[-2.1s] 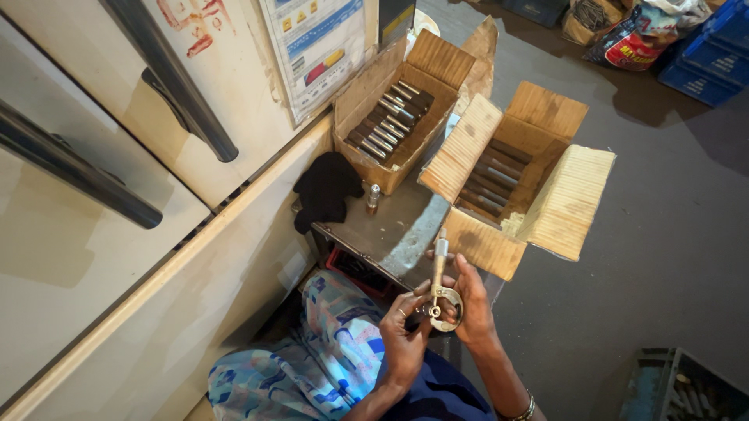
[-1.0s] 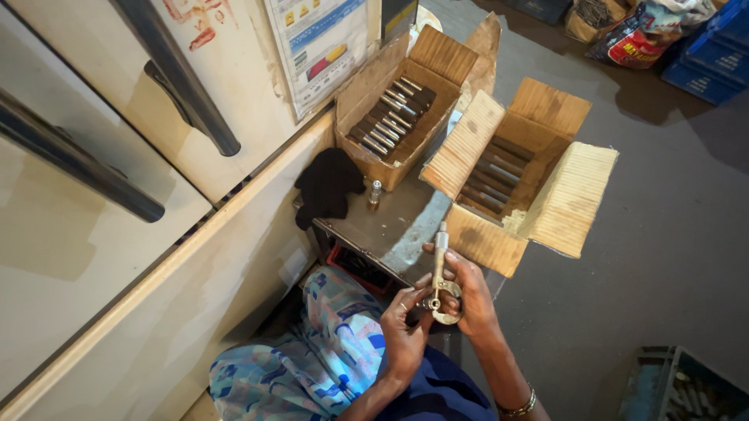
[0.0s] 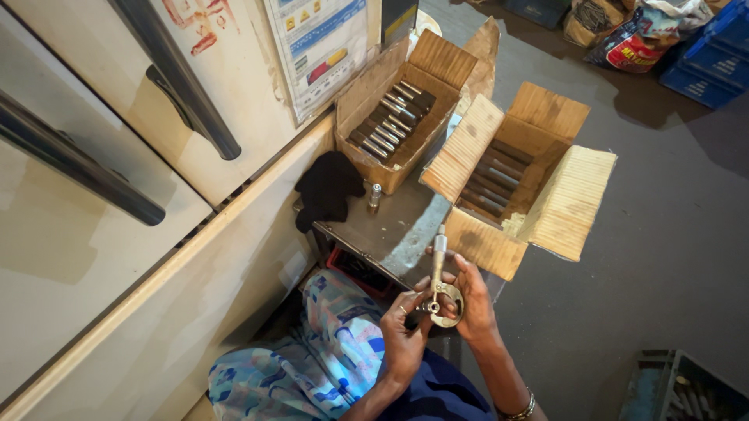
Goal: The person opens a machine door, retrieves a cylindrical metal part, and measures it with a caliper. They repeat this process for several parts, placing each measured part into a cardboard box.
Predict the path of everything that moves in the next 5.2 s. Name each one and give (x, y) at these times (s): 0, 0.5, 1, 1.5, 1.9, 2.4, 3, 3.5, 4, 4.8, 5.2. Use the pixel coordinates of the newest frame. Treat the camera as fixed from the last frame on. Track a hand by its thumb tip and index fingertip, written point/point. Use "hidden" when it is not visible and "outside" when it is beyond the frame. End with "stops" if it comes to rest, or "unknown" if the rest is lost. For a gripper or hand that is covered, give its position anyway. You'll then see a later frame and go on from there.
right hand: (464, 257)/(430, 251) (463, 257)/(431, 252) (467, 254)/(431, 253) (449, 257)/(431, 255) (449, 258)/(429, 255) (454, 258)/(430, 254) (445, 259)/(428, 256) (468, 252)/(431, 247) stops

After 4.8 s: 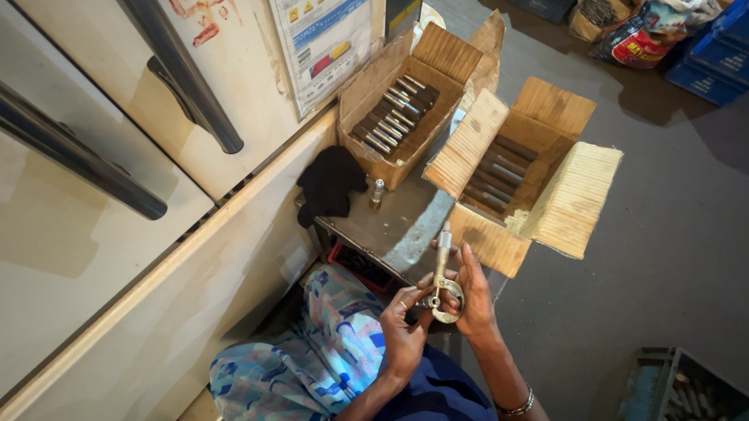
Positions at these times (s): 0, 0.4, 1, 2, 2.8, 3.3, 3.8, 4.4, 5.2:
metal micrometer caliper: (441, 281) (441, 281) (441, 282) (431, 257) (407, 235) stops
cylindrical metal part: (427, 303) (427, 303) (427, 304) (402, 291) (376, 259) (384, 217) (407, 99) (401, 106) (401, 106)
cylindrical metal part: (378, 193) (378, 193) (378, 193) (378, 193) (378, 193) (378, 193) (378, 193) (378, 193) (371, 211)
left hand: (435, 308)/(431, 287) (437, 309)/(432, 288) (436, 311)/(432, 288) (419, 287)/(409, 273) (382, 256)/(376, 245) (368, 248)/(359, 233) (370, 250)/(364, 236) (370, 242)/(364, 227) (382, 202)/(371, 190)
right hand: (470, 247)/(435, 243) (470, 247)/(435, 245) (469, 250)/(435, 247) (425, 229)/(414, 230) (388, 257)/(381, 246) (387, 224)/(384, 217) (392, 95)/(391, 93) (384, 115)/(393, 89) (401, 242)/(410, 233)

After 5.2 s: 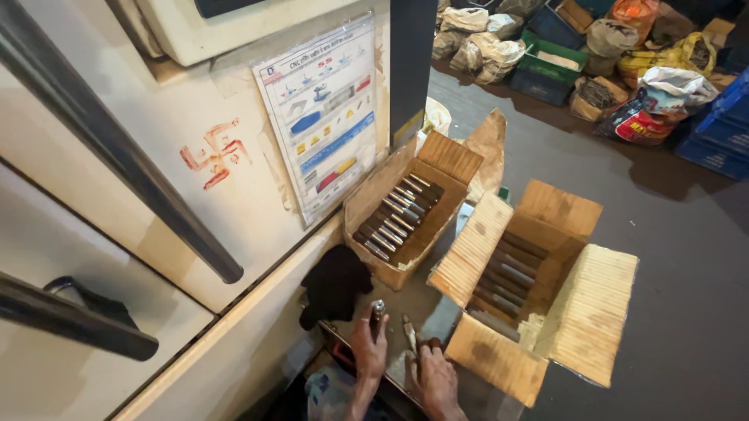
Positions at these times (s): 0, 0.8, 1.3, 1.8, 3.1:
metal micrometer caliper: (413, 341) (431, 388) outside outside outside
cylindrical metal part: (376, 319) (389, 391) outside outside outside
left hand: (387, 311)/(375, 298) (407, 391)/(398, 379) outside outside outside
right hand: (408, 356)/(418, 345) (418, 386)/(419, 364) (471, 405)/(447, 376) outside/(433, 403) outside/(446, 406)

